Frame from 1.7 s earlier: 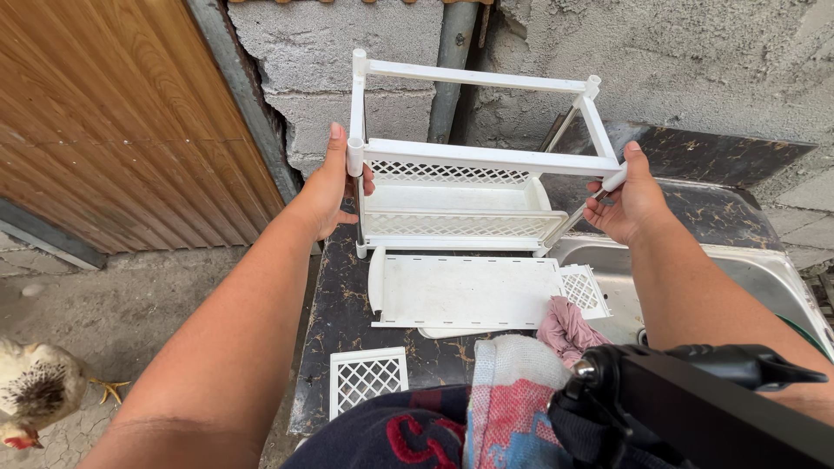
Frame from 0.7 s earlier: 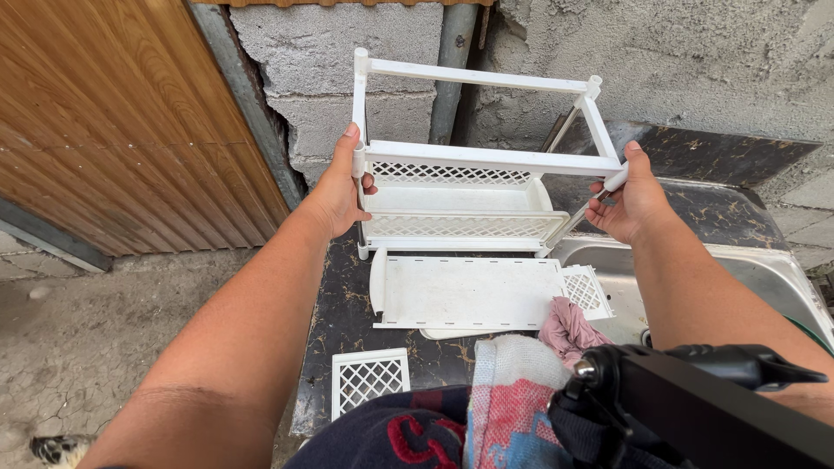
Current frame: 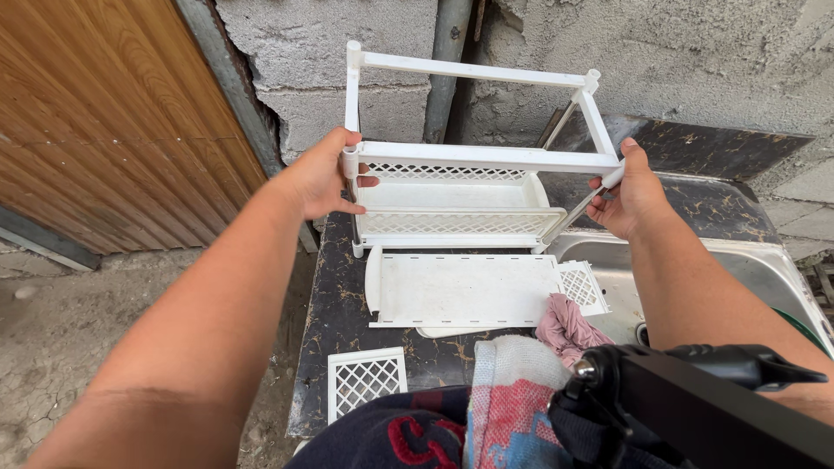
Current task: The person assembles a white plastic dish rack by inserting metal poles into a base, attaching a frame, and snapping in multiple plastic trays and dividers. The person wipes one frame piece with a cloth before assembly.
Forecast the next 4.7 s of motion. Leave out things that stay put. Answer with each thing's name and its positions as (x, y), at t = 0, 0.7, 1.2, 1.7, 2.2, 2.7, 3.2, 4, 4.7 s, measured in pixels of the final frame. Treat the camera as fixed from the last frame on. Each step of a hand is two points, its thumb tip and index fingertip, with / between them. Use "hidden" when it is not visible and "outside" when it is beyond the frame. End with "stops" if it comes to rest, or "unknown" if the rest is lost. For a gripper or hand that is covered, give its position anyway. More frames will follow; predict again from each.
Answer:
left hand: (355, 129)/(363, 140) (366, 43)/(347, 82) (364, 45)/(360, 73) (366, 52)/(361, 78) (369, 49)/(357, 74) (368, 52)/(359, 74) (369, 55)/(360, 71) (354, 55)/(354, 75) (357, 56)/(350, 74)

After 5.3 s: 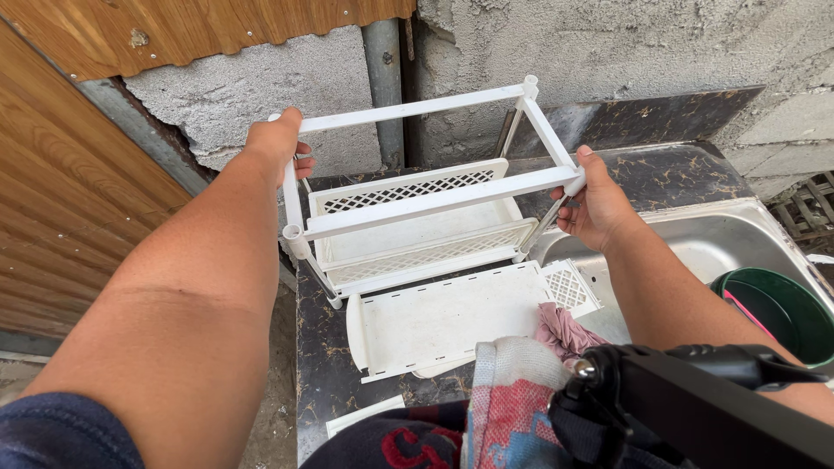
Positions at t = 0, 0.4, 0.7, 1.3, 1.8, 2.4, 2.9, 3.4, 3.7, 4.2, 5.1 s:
white plastic rack frame with metal poles: (421, 198) (418, 196) (414, 197) (416, 184) (413, 190) (416, 187) (416, 191) (398, 185) (387, 188) stops
white slotted tray base: (446, 319) (446, 319) (446, 319) (446, 319) (446, 319) (446, 319) (446, 319) (446, 319) (446, 319) (446, 319) (416, 309)
pink cloth: (564, 331) (564, 331) (564, 331) (564, 331) (564, 331) (564, 331) (564, 331) (564, 331) (564, 331) (543, 350) (511, 364)
left hand: (294, 115)/(294, 132) (292, 114)/(294, 130) (292, 113)/(294, 130) (299, 109)/(301, 125) (301, 110)/(297, 131) (299, 108)/(299, 132) (299, 97)/(285, 117) (203, 169)/(239, 184) (248, 266)/(256, 277) (345, 328)/(322, 328) (325, 322)/(314, 315)
right hand: (584, 147)/(557, 179) (582, 146)/(562, 176) (569, 154)/(566, 147) (534, 122)/(523, 66) (539, 119)/(520, 76) (555, 139)/(551, 145) (555, 142)/(546, 156) (537, 145)/(527, 153) (571, 199)/(562, 207) (556, 354)/(558, 312) (533, 334)/(551, 314)

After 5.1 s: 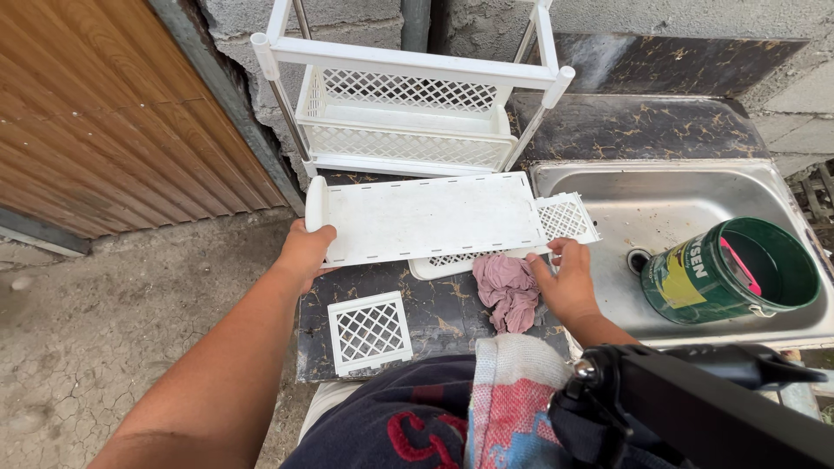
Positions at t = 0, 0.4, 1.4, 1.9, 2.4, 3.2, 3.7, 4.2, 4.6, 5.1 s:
white slotted tray base: (424, 219) (445, 200) (416, 209) (402, 196) (385, 187) (408, 190) (434, 194) (435, 193) (445, 204) (463, 207)
long white lattice side panel: (560, 221) (560, 221) (560, 221) (562, 218) (548, 226) (563, 223) (611, 177) (676, 134) (659, 83) (529, 112)
pink cloth: (507, 289) (526, 277) (545, 248) (498, 296) stops
left hand: (334, 229)/(322, 224) (350, 189)/(352, 208) (329, 153)/(334, 147) (270, 161)/(294, 169) (239, 175)/(271, 183) (255, 175)/(287, 183) (284, 189)/(314, 183) (283, 157)/(321, 163) (312, 158)/(337, 152) (332, 166)/(350, 133)
right hand: (533, 262)/(553, 247) (559, 246)/(556, 241) (548, 250)/(549, 236) (564, 236)/(573, 225) (575, 244)/(574, 252) (572, 232)/(569, 239) (635, 184)/(623, 186) (762, 63)/(747, 64) outside (486, 41)/outside

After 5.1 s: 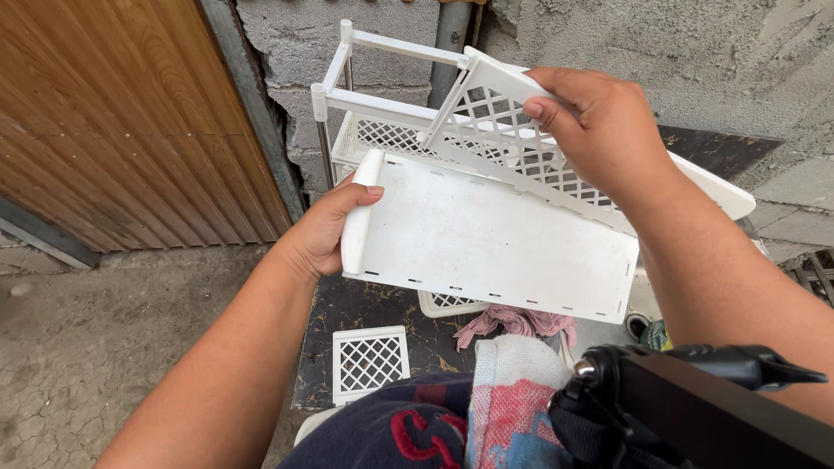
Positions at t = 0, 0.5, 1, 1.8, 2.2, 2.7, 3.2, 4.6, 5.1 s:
long white lattice side panel: (560, 163) (538, 144) (535, 146) (521, 153) (519, 154) (515, 153) (506, 152) (525, 148) (523, 149)
left hand: (379, 193)/(392, 167) (395, 201)/(402, 174) (390, 197)/(396, 171) (386, 198)/(391, 167) (384, 197)/(390, 166) (384, 196)/(387, 169) (381, 197)/(388, 172) (387, 192)/(408, 192) (383, 196)/(396, 183)
right hand: (526, 104)/(531, 73) (481, 103)/(481, 72) (482, 102)/(480, 72) (471, 119)/(468, 91) (466, 120)/(462, 91) (465, 124)/(459, 93) (464, 129)/(455, 97) (523, 132)/(482, 101) (516, 128)/(477, 92)

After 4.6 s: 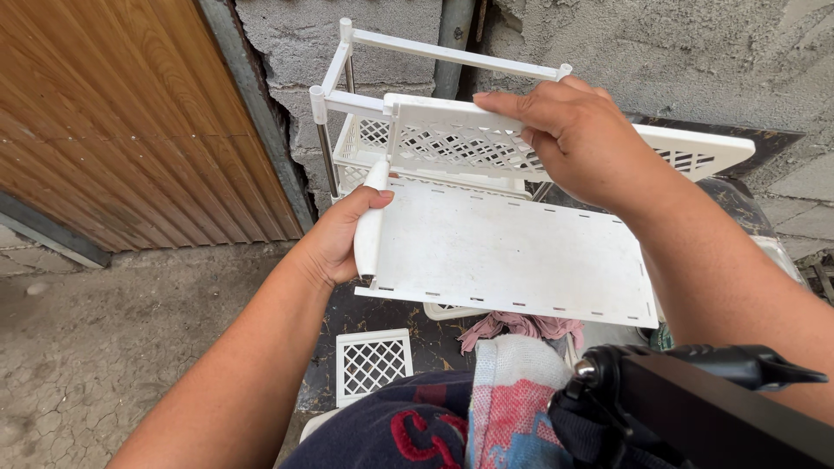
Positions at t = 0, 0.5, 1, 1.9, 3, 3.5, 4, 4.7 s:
white slotted tray base: (502, 250) (498, 251) (478, 231) (481, 228) (483, 230) (472, 227) (454, 227) (461, 233)
long white lattice side panel: (528, 150) (526, 150) (511, 146) (522, 142) (516, 146) (504, 149) (491, 178) (493, 182)
left hand: (388, 194)/(409, 193) (384, 198)/(398, 185) (379, 201)/(379, 164) (389, 201)/(384, 159) (383, 199)/(376, 159) (386, 201)/(379, 156) (377, 224)/(379, 156) (388, 207)/(382, 167)
right hand: (525, 134)/(483, 102) (518, 129)/(478, 93) (520, 138)/(489, 99) (535, 137)/(505, 94) (525, 143)/(491, 107) (521, 153)/(494, 119) (529, 197)/(497, 182) (508, 195)/(493, 172)

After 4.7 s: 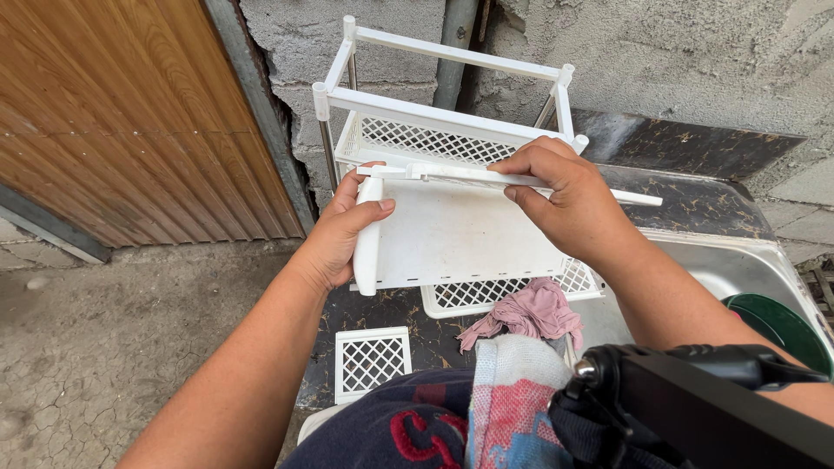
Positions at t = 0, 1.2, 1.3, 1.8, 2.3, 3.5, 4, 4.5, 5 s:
white slotted tray base: (463, 232) (488, 264) (492, 258) (505, 239) (505, 227) (511, 235) (479, 274) (514, 238) (450, 255)
long white lattice side panel: (495, 181) (518, 181) (512, 173) (512, 132) (512, 119) (523, 119) (538, 122) (544, 120) (473, 186)
left hand: (390, 206)/(384, 165) (377, 204)/(387, 195) (362, 200)/(388, 201) (347, 185)/(382, 194) (340, 166)/(378, 176) (355, 169)/(376, 182) (383, 201)/(366, 178) (371, 186)/(388, 192) (343, 189)/(347, 188)
right hand: (511, 195)/(496, 171) (513, 165)/(513, 134) (550, 157)/(561, 122) (663, 143)/(636, 139) (664, 138)/(642, 137) (664, 138)/(648, 140) (691, 109)/(665, 112) (671, 110)/(689, 91) (602, 204)/(598, 192)

